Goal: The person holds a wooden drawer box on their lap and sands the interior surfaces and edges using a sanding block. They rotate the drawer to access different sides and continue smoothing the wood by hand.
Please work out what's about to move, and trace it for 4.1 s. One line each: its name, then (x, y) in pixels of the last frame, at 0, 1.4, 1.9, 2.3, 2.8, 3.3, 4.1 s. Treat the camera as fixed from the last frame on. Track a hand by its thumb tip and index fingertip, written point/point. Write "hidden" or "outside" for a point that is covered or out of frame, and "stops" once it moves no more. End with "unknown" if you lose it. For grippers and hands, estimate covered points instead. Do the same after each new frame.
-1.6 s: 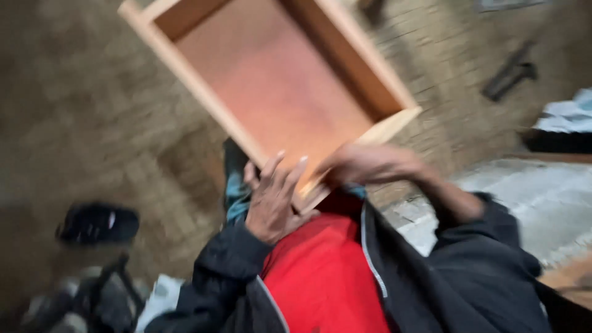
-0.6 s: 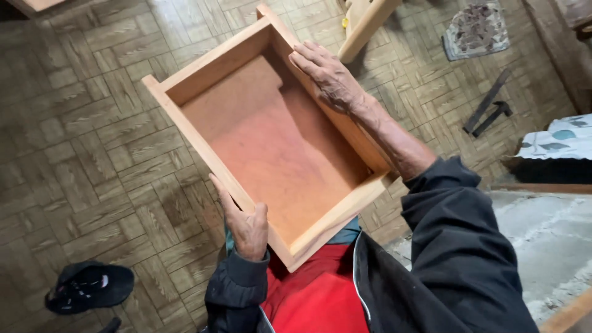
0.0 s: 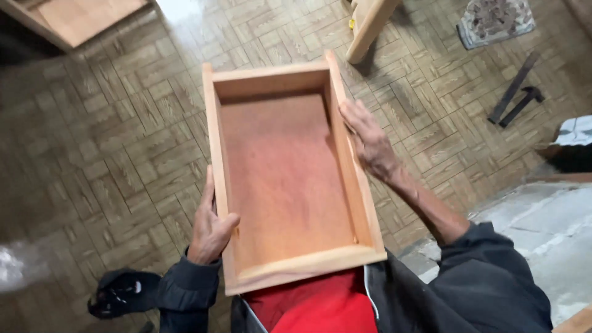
wooden drawer box: (289, 174) (276, 167) (293, 159) (297, 156) (298, 151) (299, 149) (292, 151)
left hand: (237, 221)/(211, 165) (319, 285)/(280, 268) (323, 290)/(290, 262) (340, 277)/(312, 272) (329, 263)/(316, 266) (334, 258)/(319, 266) (323, 255)/(315, 265)
right hand: (353, 128)/(340, 110) (366, 184)/(343, 179) (359, 239)/(336, 225) (376, 168)/(365, 154) (380, 127)/(365, 116) (398, 107)/(383, 94) (387, 132)/(366, 123)

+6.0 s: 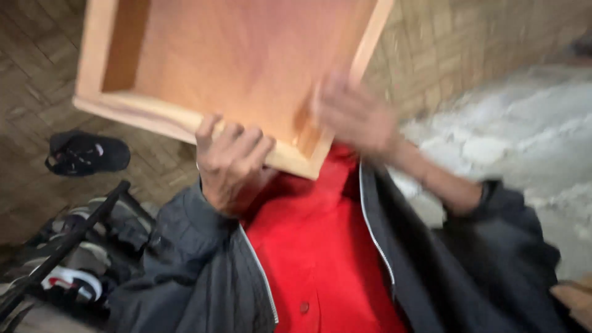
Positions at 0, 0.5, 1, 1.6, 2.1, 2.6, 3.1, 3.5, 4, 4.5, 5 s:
wooden drawer box: (240, 46) (240, 43) (233, 71) (244, 40) outside outside outside (291, 1) outside (306, 1) (302, 5)
left hand: (278, 144)/(264, 152) (262, 150)/(259, 152) (288, 146)/(288, 152) (280, 161)/(287, 153) (282, 149)/(279, 157) (287, 145)/(284, 152) (142, 78)/(53, 23) (156, 64)/(135, 32) (245, 139)/(203, 84) (239, 143)/(196, 90) (237, 141)/(190, 92)
right hand: (335, 128)/(318, 116) (367, 57)/(339, 37) (360, 58)/(340, 39) (359, 53)/(348, 39) (394, 28)/(354, 15) outside outside outside outside outside outside

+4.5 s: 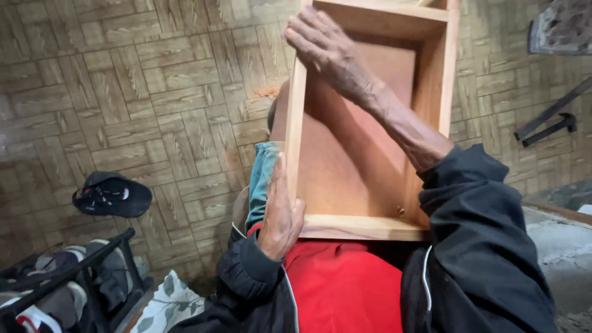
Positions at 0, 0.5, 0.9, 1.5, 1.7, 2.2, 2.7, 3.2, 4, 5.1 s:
wooden drawer box: (368, 122) (363, 123) (356, 133) (367, 127) (367, 129) (370, 129) (372, 127) (364, 125) (377, 138) (376, 126)
left hand: (296, 199)/(282, 156) (292, 198)/(276, 157) (294, 208)/(272, 172) (282, 192)/(273, 155) (283, 186)/(274, 152) (291, 205)/(270, 167) (294, 211)/(255, 188) (288, 180)/(269, 166) (316, 185)/(286, 168) (318, 182)/(300, 166)
right hand: (312, 28)/(297, 29) (291, 13)/(294, 10) (285, 91)/(266, 85) (292, 74)/(282, 57) (294, 66)/(285, 54) (297, 70)/(290, 59) (300, 70)/(294, 56) (313, 45)/(303, 30) (321, 79)/(306, 69) (286, 132)/(279, 124)

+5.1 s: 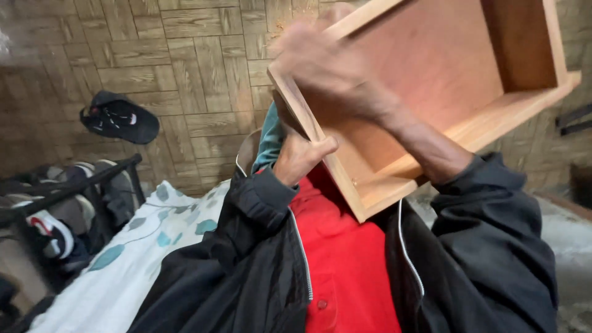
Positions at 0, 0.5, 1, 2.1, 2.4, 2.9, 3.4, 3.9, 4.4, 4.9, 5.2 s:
wooden drawer box: (421, 81) (406, 80) (421, 76) (402, 81) (403, 80) (409, 80) (418, 80) (423, 83) (422, 73) (436, 65) (448, 79)
left hand: (338, 137)/(320, 116) (333, 133)/(312, 118) (335, 130)/(306, 106) (328, 134)/(315, 127) (327, 133)/(314, 131) (331, 135)/(313, 121) (332, 133)/(307, 107) (331, 133)/(308, 118) (335, 133)/(296, 93) (307, 45)/outside (333, 66)/(337, 39)
right hand: (314, 72)/(307, 60) (447, 10)/(425, 23) unknown

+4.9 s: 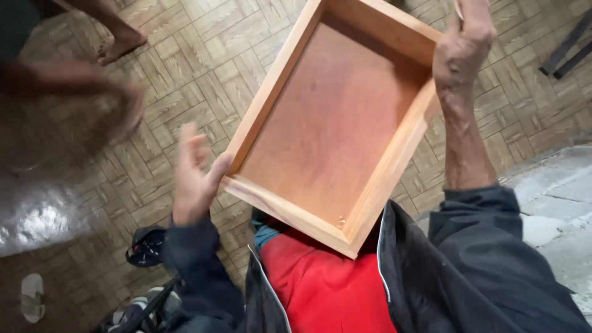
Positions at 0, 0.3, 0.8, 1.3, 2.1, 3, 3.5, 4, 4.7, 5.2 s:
wooden drawer box: (338, 120) (358, 122) (343, 133) (326, 140) (334, 142) (320, 146) (317, 146) (313, 145) (317, 146) (319, 144)
small reddish sanding block: (459, 9) (440, 8) (411, 6) hidden hidden hidden hidden hidden hidden hidden
left hand: (229, 158)/(199, 132) (263, 157)/(265, 134) (303, 212)/(277, 171) (257, 126)/(249, 92) (282, 126)/(243, 91) (270, 136)/(231, 104) (272, 135)/(231, 102) (270, 137)/(229, 104) (273, 137)/(233, 104) (273, 136)/(234, 103)
right hand: (463, 14)/outside (488, 62)/(498, 34) (403, 0)/outside outside (280, 44)/(257, 27) (277, 51)/(254, 34) (290, 45)/(264, 26) (285, 42)/(262, 25) (224, 84)/(201, 75) (239, 83)/(214, 65)

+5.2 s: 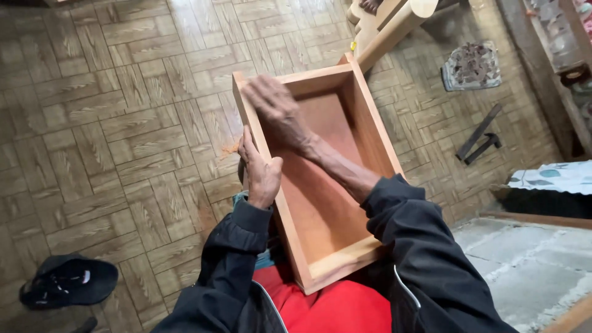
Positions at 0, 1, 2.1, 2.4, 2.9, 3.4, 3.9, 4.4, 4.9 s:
right hand: (256, 108)/(243, 86) (267, 92)/(254, 77) (243, 115)/(236, 84) (246, 108)/(241, 83) (281, 97)/(270, 70) (320, 85)/(306, 57) (318, 86)/(293, 66) (257, 98)/(252, 80) (239, 101)/(223, 90)

